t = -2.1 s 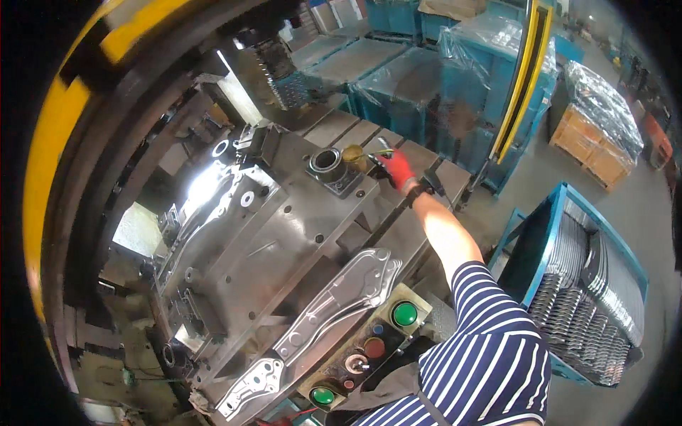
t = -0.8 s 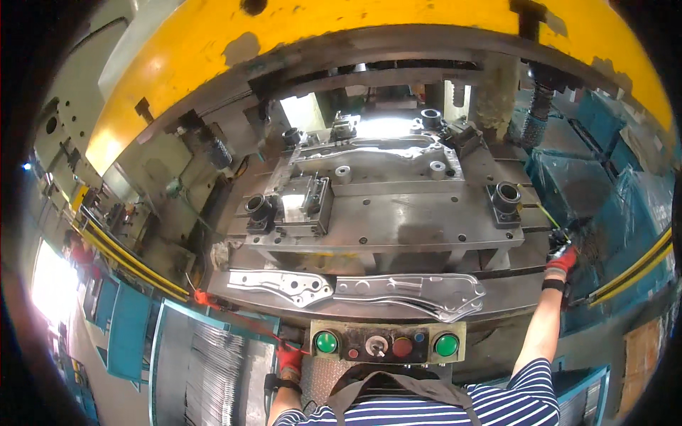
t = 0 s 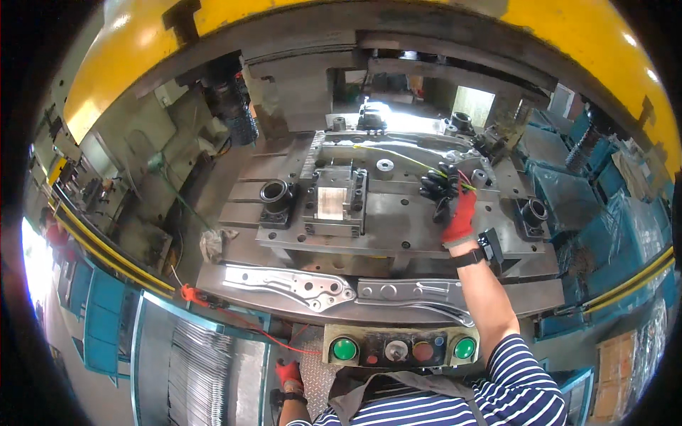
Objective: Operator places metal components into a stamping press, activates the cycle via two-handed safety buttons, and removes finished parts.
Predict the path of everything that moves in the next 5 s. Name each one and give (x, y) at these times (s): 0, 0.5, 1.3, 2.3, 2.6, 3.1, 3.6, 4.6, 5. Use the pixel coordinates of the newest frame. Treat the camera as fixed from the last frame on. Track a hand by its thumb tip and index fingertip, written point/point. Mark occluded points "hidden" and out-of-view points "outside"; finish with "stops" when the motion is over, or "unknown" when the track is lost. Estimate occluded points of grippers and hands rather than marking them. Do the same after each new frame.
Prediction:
yellow-green wire oil swab: (413, 161) (412, 163) (406, 149) (377, 136) (373, 138) (493, 152) (528, 167) (610, 228) (550, 237)
left hand: (296, 360)/(283, 356) (295, 359)/(283, 355) (295, 360)/(284, 357) (299, 366)/(283, 362) (295, 365)/(285, 361) (294, 354)/(286, 348) (297, 348)/(290, 341) (307, 330)/(304, 327) (302, 349)/(298, 344)
right hand: (457, 172)/(443, 165) (465, 177)/(449, 171) (448, 165)/(437, 158) (409, 142)/(406, 132) (383, 151)/(381, 143) (486, 164)/(485, 154) (527, 179)/(526, 172) (591, 238)/(590, 231) (544, 231)/(543, 230)

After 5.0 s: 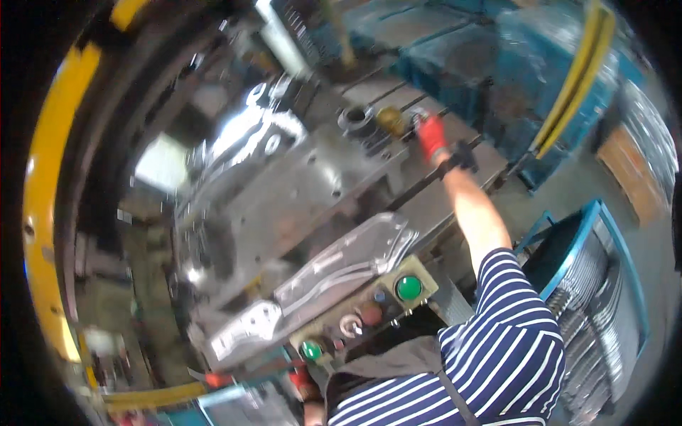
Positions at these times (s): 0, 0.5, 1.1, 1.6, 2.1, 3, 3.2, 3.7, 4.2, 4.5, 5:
long stamped metal part: (346, 262) (346, 263) (339, 231) (229, 163) (237, 159) stops
long stamped metal part: hidden hidden (344, 267) (344, 267) (344, 267) (344, 267) (344, 267) (344, 267) (343, 265) (338, 266) (325, 157)
left hand: (302, 363)/(298, 360) (317, 368)/(307, 366) (313, 366)/(301, 366) (311, 372)/(302, 373) (302, 355)/(297, 353) (317, 345)/(302, 342) (316, 344)/(300, 343) (316, 345)/(302, 341) (315, 347)/(296, 344) (341, 332)/(323, 310) (376, 208)/(328, 179)
right hand: (416, 115)/(416, 114) (365, 269)/(348, 239) (348, 258)/(321, 238) (239, 169)/(225, 158) (243, 182)/(223, 165) (417, 282)/(423, 264) (414, 283)/(416, 267) (412, 283)/(426, 265) (345, 284)/(320, 262) (349, 281)/(329, 261) (313, 142)/(305, 143)

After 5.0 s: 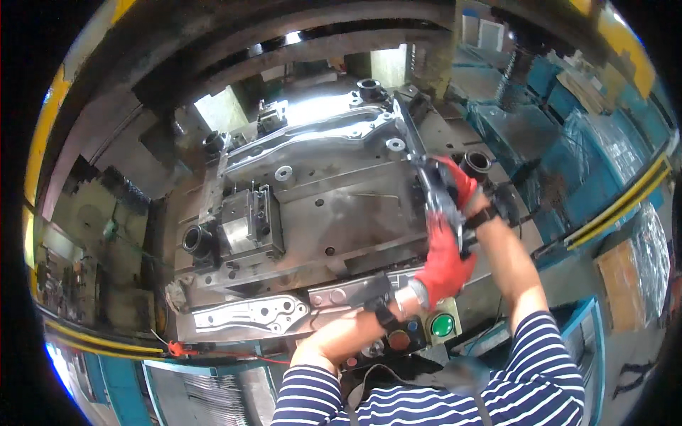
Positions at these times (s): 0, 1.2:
long stamped metal part: (309, 136) (260, 261)
left hand: (474, 248)/(439, 204) (238, 285)/(223, 238)

